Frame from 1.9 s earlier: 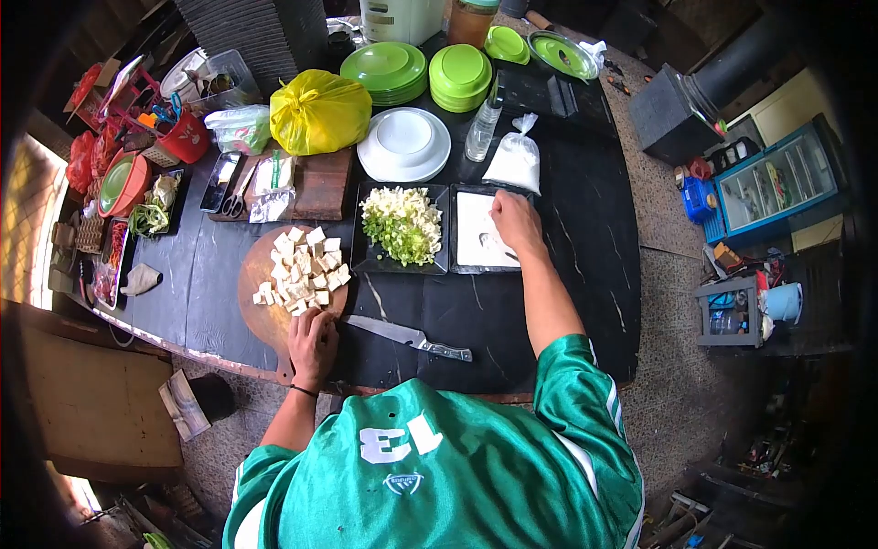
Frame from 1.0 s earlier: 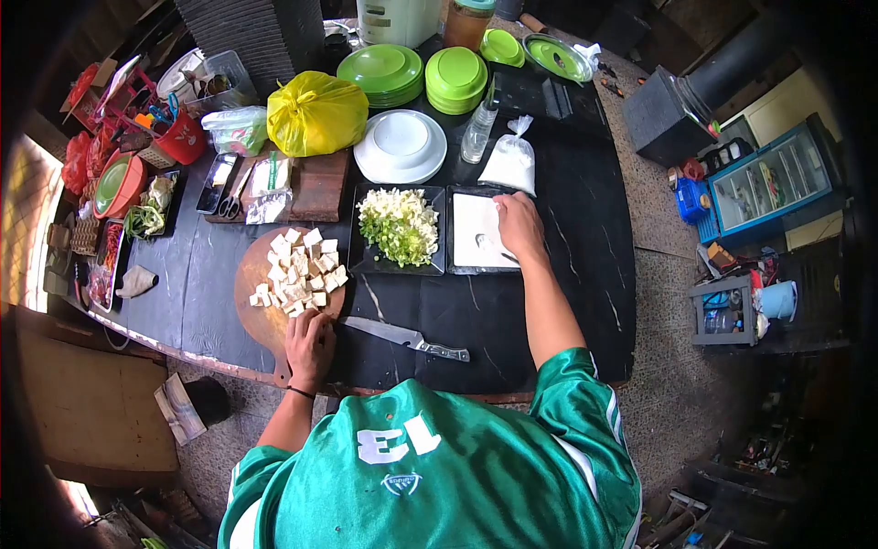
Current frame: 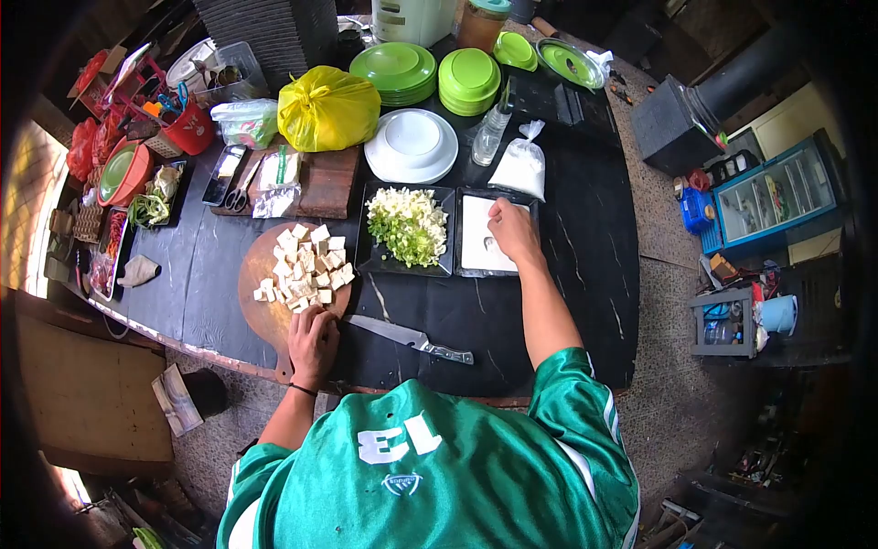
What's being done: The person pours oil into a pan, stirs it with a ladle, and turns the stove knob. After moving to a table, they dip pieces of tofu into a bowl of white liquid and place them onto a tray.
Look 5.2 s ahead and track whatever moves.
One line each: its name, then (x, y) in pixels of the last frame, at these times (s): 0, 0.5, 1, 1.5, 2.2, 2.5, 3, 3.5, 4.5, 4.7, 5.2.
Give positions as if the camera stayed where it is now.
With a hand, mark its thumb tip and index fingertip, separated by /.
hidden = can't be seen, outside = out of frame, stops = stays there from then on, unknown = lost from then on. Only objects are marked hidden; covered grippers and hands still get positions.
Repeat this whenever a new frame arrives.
tofu cube: (497, 202) (502, 212) (438, 247) (405, 234) (408, 239) (423, 229) (412, 239) (414, 214) (409, 215) (419, 217) (419, 208)
right hand: (493, 220)/(495, 215) (505, 218)/(505, 210) (427, 246)/(430, 241) (410, 244)/(414, 228) (415, 245)/(423, 221) (419, 246)/(425, 218) (414, 245)/(411, 232) (415, 224)/(412, 210) (409, 217)/(414, 208) (418, 219)/(421, 212) (417, 215)/(419, 207)

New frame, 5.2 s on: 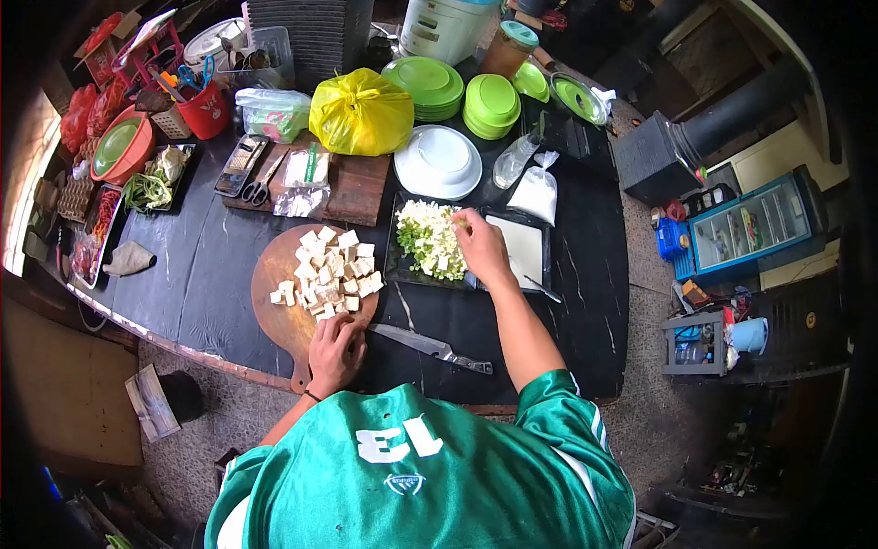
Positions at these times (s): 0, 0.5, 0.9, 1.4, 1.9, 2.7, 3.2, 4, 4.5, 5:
tofu cube: (457, 224) (442, 261) (451, 239) (450, 251) (452, 229) (449, 232) (443, 243) (456, 230) (455, 243) (443, 251)
right hand: (455, 230)/(455, 222) (442, 269)/(446, 251) (457, 243)/(457, 231) (450, 255)/(454, 249) (453, 235)/(453, 226) (444, 239)/(446, 231) (444, 250)/(443, 232) (453, 234)/(451, 228) (455, 242)/(452, 235) (441, 253)/(454, 247)

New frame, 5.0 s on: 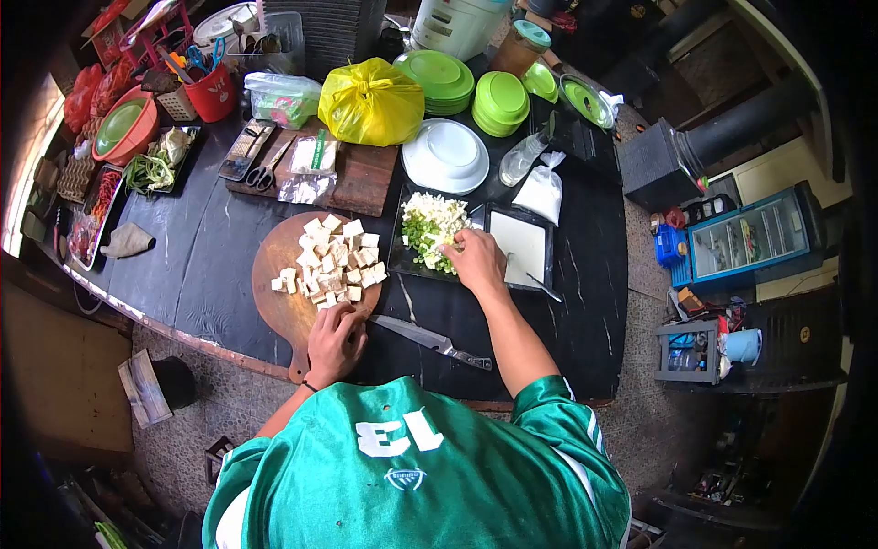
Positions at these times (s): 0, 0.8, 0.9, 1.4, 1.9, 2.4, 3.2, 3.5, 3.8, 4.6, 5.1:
tofu cube: (449, 244) (458, 226) (457, 227) (453, 233) (461, 232) (483, 237) hidden hidden hidden hidden hidden
empty black square tray: (594, 147) (594, 147) (594, 147) (594, 147) (594, 147) (594, 147) (605, 153) (602, 154) (603, 144) (598, 297) (596, 312)
left hand: (361, 330)/(361, 315) (361, 330)/(361, 315) (360, 330)/(361, 315) (361, 331)/(361, 315) (361, 329)/(363, 316) (361, 324)/(363, 310) (353, 322)/(347, 303) (352, 320)/(347, 301) (352, 318)/(348, 299) (345, 319)/(337, 299) (348, 322)/(337, 301)
right hand: (446, 246)/(460, 242) (453, 233)/(458, 224) (452, 235)/(455, 226) (456, 237)/(458, 225) (458, 236)/(461, 228) (501, 254)/(500, 228) (593, 152)/(597, 160) (581, 148)/(588, 156) (595, 144)/(600, 148) (632, 319)/(631, 322) (610, 331)/(620, 325)

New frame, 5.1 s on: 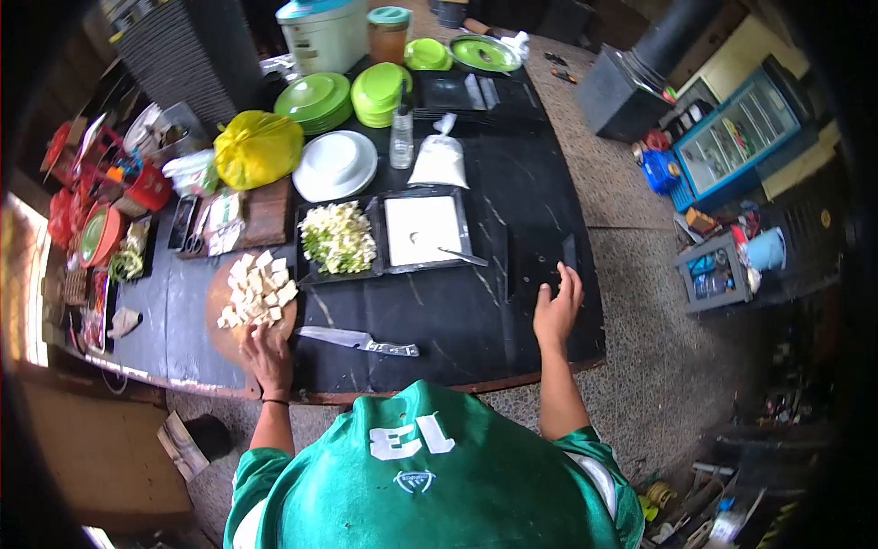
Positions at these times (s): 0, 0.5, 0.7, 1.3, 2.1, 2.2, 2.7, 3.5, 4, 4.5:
tofu cube: hidden (354, 249) (349, 230) (341, 225) (345, 223) (352, 222) (433, 228) (416, 237) stops
right hand: (547, 283)/(558, 271) (344, 253)/(350, 239) (341, 237)/(350, 218) (343, 230)/(346, 221) (345, 226)/(348, 218) (348, 226)/(352, 214) (437, 228)/(441, 219) (422, 239)/(420, 232) (415, 249)/(416, 240) (419, 234)/(423, 229)

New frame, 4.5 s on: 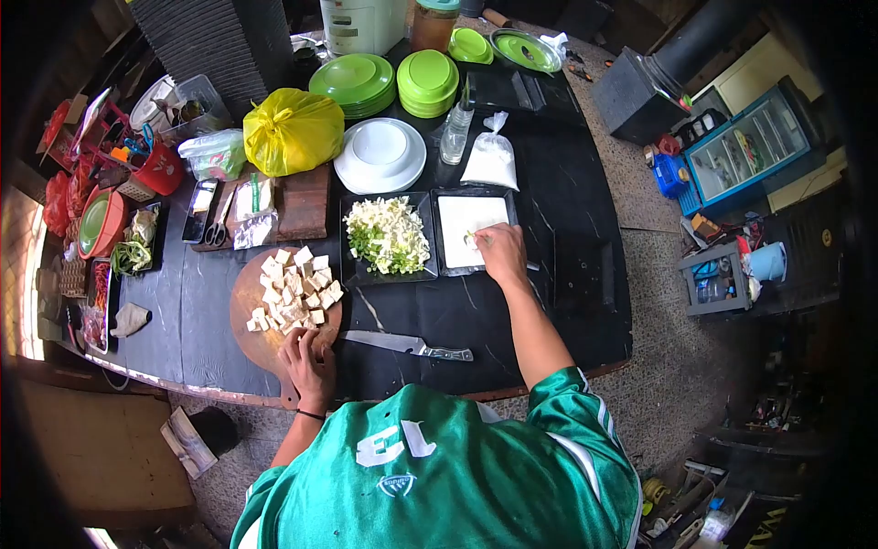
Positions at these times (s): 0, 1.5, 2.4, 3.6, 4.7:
tofu cube: (472, 237) (501, 227) (495, 229) (497, 213) (477, 233)
left hand: (323, 349)/(313, 331) (324, 347)/(314, 330) (326, 349)/(315, 334) (327, 352)/(318, 336) (466, 227)/(470, 228)
right hand: (477, 236)/(480, 231) (498, 231)/(501, 226) (492, 231)/(494, 229) (492, 217)/(499, 212) (480, 233)/(484, 231)

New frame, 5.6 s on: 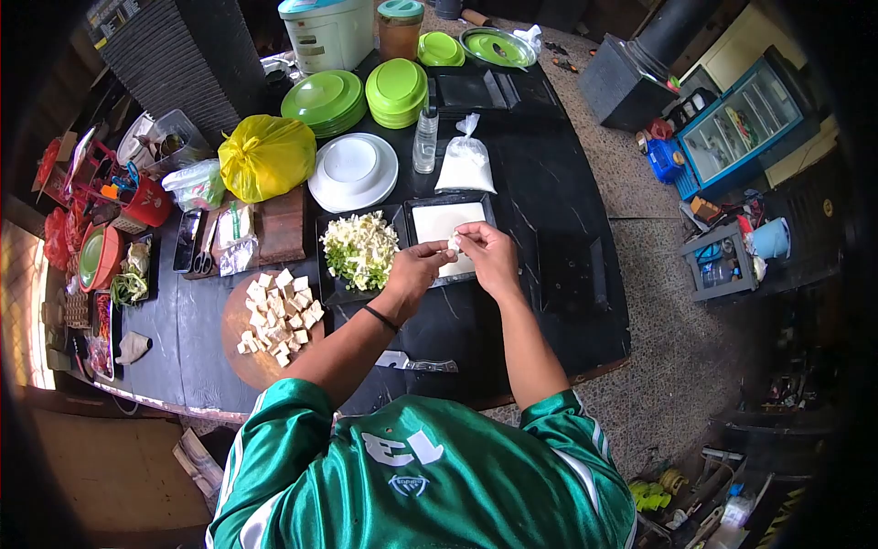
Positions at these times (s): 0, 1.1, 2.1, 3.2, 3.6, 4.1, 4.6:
left hand: (452, 254)/(452, 250) (449, 240)/(451, 241) (455, 248)/(457, 248) (459, 237)/(459, 236) (459, 237)/(460, 239) (465, 239)/(461, 247) (458, 234)/(453, 244)

